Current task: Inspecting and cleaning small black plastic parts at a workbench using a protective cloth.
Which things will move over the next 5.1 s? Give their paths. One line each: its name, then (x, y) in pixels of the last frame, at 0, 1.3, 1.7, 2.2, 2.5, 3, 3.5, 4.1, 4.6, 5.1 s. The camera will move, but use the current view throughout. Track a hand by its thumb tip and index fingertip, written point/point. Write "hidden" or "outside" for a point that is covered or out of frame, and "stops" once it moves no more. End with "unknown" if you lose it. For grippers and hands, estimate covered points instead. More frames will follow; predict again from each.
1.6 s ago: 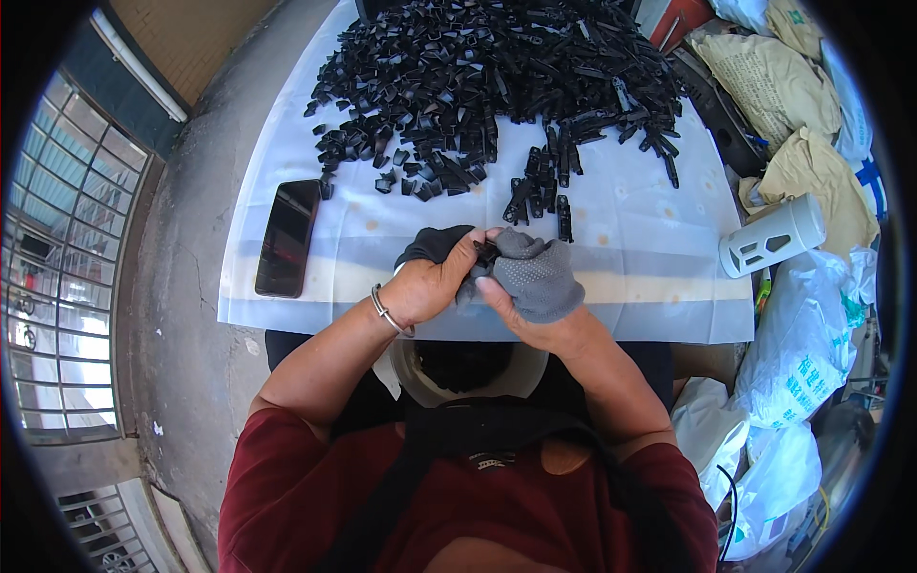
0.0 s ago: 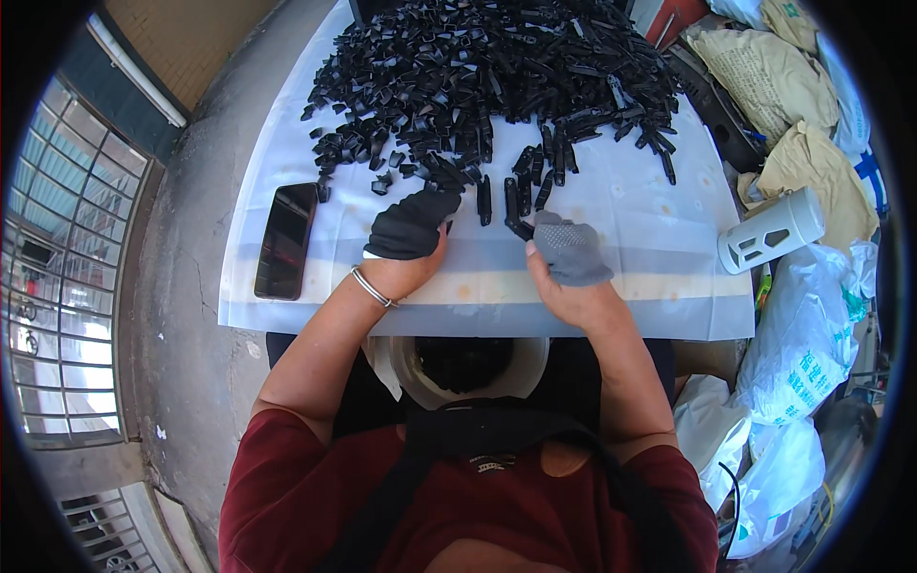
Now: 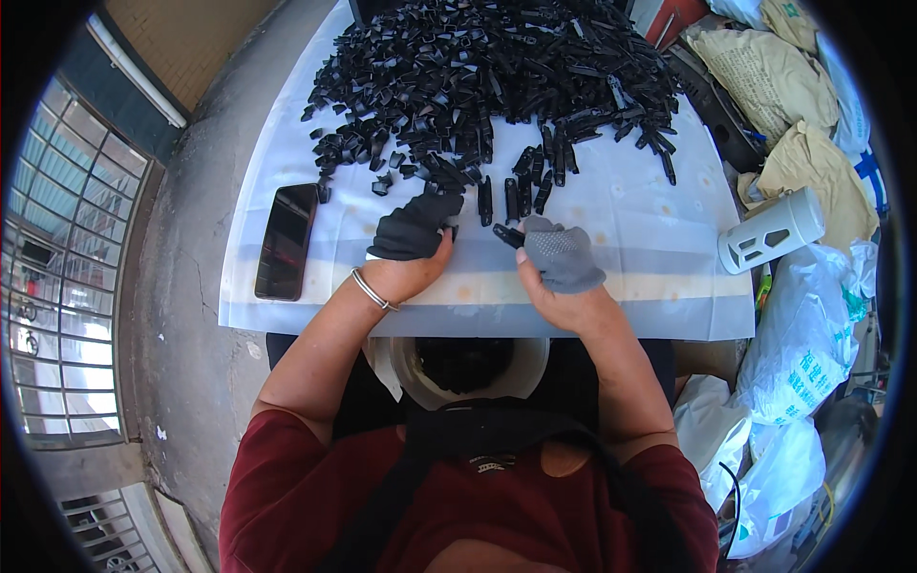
long black plastic part: (510, 236) (488, 277) hidden hidden hidden hidden hidden hidden hidden hidden
long black plastic part: (484, 201) (484, 201) (484, 201) (499, 215) (476, 244) (490, 244) (485, 255) hidden hidden hidden
left hand: (447, 228)/(455, 198) (483, 253)/(479, 269) (445, 208)/(435, 195) (436, 225)/(441, 207) (469, 240)/(458, 219) (461, 212)/(466, 235) (471, 235)/(469, 254) (433, 192)/(436, 181) (437, 211)/(441, 197) (467, 238)/(463, 209)
right hand: (526, 250)/(526, 231) (488, 292)/(491, 278) (512, 244)/(502, 224) (511, 239)/(505, 219) (483, 265)/(485, 240) (499, 262)/(504, 235) (497, 277)/(494, 270) (541, 216)/(545, 198) (526, 268)/(533, 253) (515, 256)/(524, 226)

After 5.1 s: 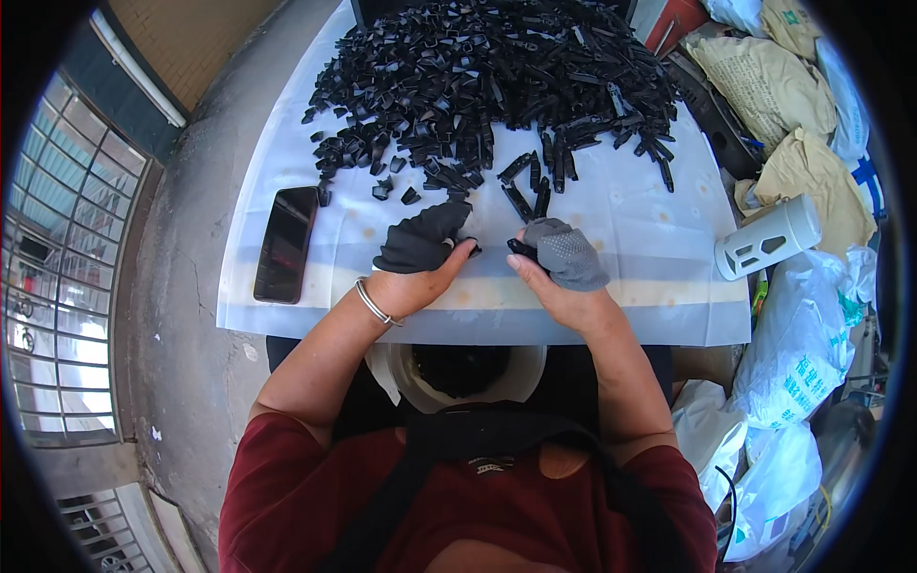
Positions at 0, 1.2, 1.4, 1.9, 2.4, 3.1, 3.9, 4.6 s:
long black plastic part: (523, 249) (502, 259) (497, 263) (475, 295) hidden hidden hidden hidden
long black plastic part: (517, 202) (517, 202) (517, 202) (517, 202) (506, 205) (487, 237) (494, 248) hidden
left hand: (467, 243)/(463, 215) (480, 237)/(479, 254) (477, 241)/(475, 258) (480, 272)/(463, 282) (450, 215)/(463, 204) (458, 220)/(455, 213) (472, 214)/(471, 246) (455, 211)/(449, 197)
right hand: (514, 261)/(523, 232) (508, 276)/(516, 262) (509, 283)/(513, 268) (479, 308)/(483, 292) (523, 234)/(510, 219) (494, 257)/(495, 234) (504, 268)/(513, 253) (522, 232)/(543, 225)

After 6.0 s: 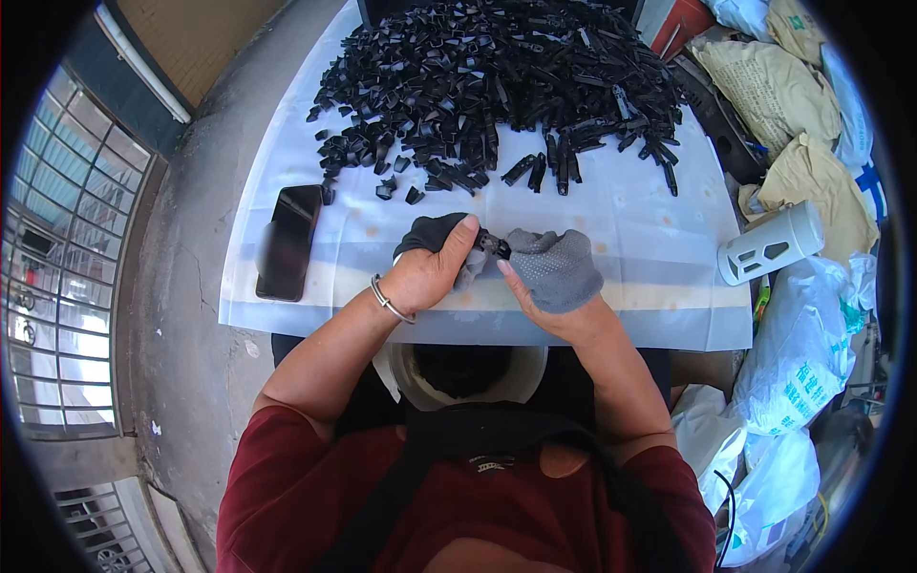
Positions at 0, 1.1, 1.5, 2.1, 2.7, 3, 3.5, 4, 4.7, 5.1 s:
long black plastic part: (496, 246) (460, 286) hidden hidden hidden hidden hidden hidden hidden hidden
handful of small black plastic clips: hidden (435, 180) (436, 190) (437, 204) (432, 207) (436, 210) (441, 227) hidden hidden hidden
handful of long black plastic parts: hidden hidden hidden hidden hidden (582, 98) (551, 183) (526, 198) (540, 183) (540, 183)
left hand: (472, 218)/(468, 246) (461, 232)/(449, 241) (435, 187)/(441, 176) (431, 192)/(420, 174) (422, 178)/(424, 173) (430, 192)/(434, 178) (460, 190)/(461, 187) (467, 217)/(474, 200) (478, 228)/(480, 234) (472, 219)/(469, 237)
right hand: (503, 267)/(514, 252) (476, 297)/(476, 281) (474, 192)/(474, 184) (535, 242)/(534, 230) (559, 120)/(572, 117) (561, 79)/(572, 79) (537, 149)/(549, 149) (560, 167)/(570, 148) (485, 258)/(492, 232) (504, 261)/(511, 248)

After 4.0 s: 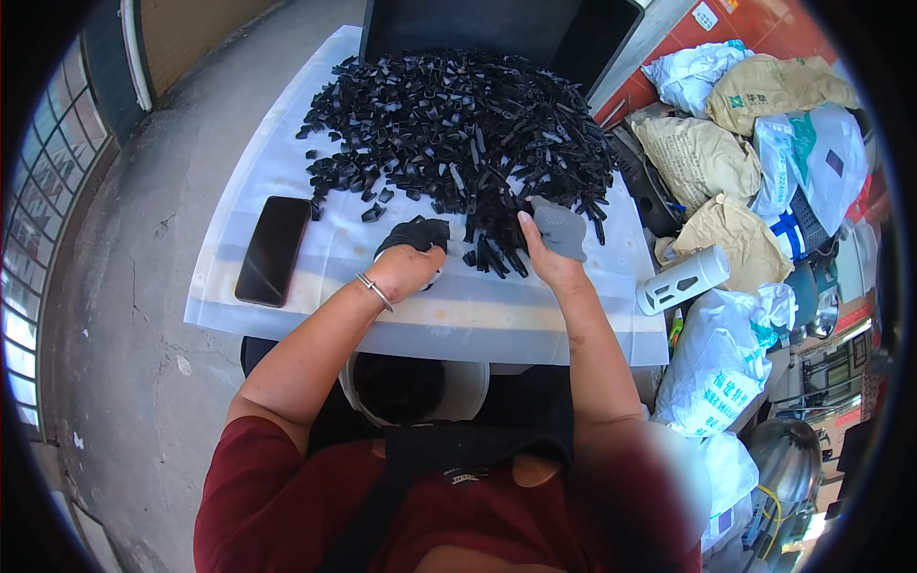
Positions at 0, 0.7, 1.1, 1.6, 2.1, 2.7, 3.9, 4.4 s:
handful of long black plastic parts: (499, 236) (519, 226) stops
long black plastic part: hidden (461, 272) (463, 274) (445, 310) hidden hidden hidden hidden
long black plastic part: hidden hidden hidden (496, 259) (491, 258) (469, 283) hidden hidden
left hand: (440, 249)/(444, 236) (456, 258)/(450, 264) (451, 250)/(440, 266) (459, 269)/(446, 263) (437, 259)/(448, 247) (464, 265)/(469, 274) (454, 261)/(461, 250) (444, 262)/(453, 251)
right hand: (522, 215)/(529, 202) (457, 283)/(464, 263) (473, 287)/(477, 277) (458, 318)/(464, 304) (487, 277)/(490, 269) (463, 295)/(471, 276) (502, 271)/(506, 255) (502, 290)/(500, 266)

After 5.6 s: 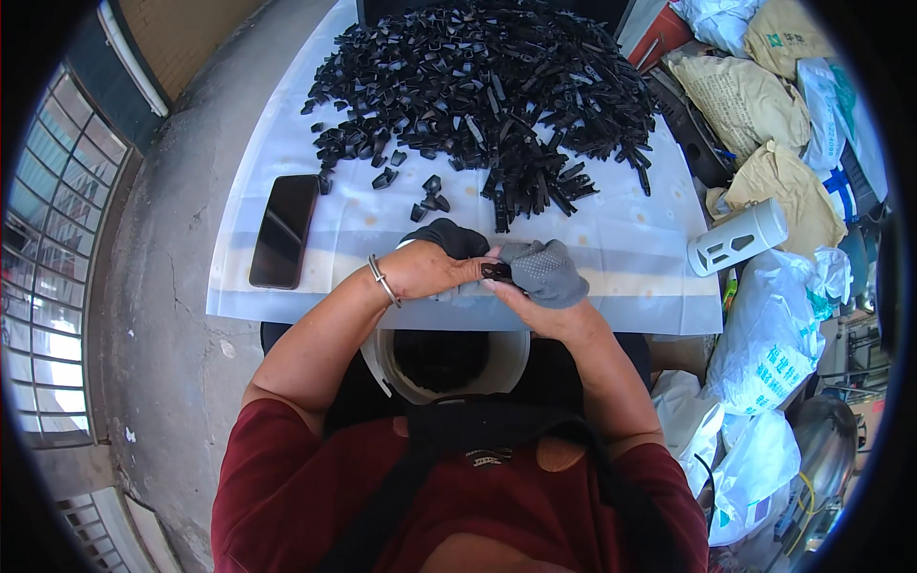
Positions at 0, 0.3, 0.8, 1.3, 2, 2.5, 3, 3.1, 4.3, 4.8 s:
long black plastic part: (496, 271) (515, 242) (497, 265) hidden hidden hidden hidden hidden hidden hidden
long black plastic part: hidden hidden hidden hidden (484, 230) (498, 233) (494, 247) (492, 247) hidden hidden
left hand: (493, 256)/(486, 257) (488, 226)/(491, 243) (492, 239)/(481, 255) (423, 209)/(412, 197) (464, 243)/(457, 223) (469, 209)/(480, 214) (469, 220)/(468, 240) (470, 220)/(468, 242) (437, 206)/(434, 195) (428, 208)/(438, 195)
right hand: (492, 280)/(495, 253) (511, 263)/(519, 235) (497, 284)/(498, 274) (489, 226)/(502, 214) (488, 244)/(493, 225) (484, 244)/(498, 219) (503, 264)/(507, 243) (503, 265)/(507, 244) (525, 232)/(534, 234) (527, 231)/(527, 216)

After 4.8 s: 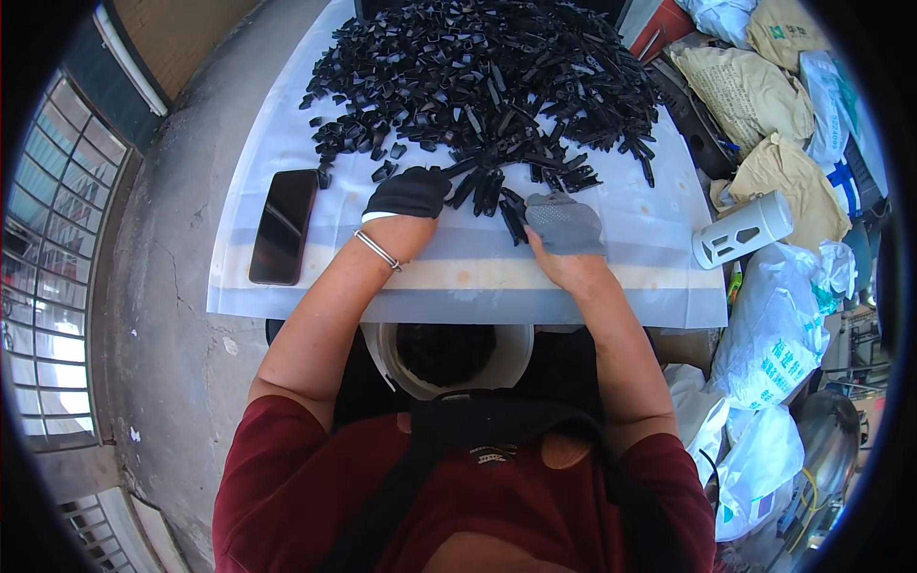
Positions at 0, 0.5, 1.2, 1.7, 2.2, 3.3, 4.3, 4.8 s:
long black plastic part: (516, 205) (529, 221) (491, 241) (494, 247) (495, 254) hidden hidden hidden
long black plastic part: (512, 223) (510, 219) (510, 219) (510, 219) (510, 219) (504, 241) (499, 240) (483, 257)
small black plastic clip: hidden hidden (421, 212) (421, 212) (421, 212) (452, 231) (474, 230) hidden
left hand: (430, 201)/(440, 188) (416, 186)/(421, 174) (480, 224)/(491, 236) (475, 215)/(467, 241) (477, 222)/(468, 251) (444, 222)/(447, 205) (468, 214)/(467, 238) (481, 233)/(470, 252)
right hand: (530, 224)/(531, 208) (538, 238)/(541, 220) (485, 258)/(492, 247) (502, 266)/(505, 253) (507, 271)/(510, 268) (505, 246)/(514, 232) (505, 256)/(514, 241) (490, 272)/(485, 267)

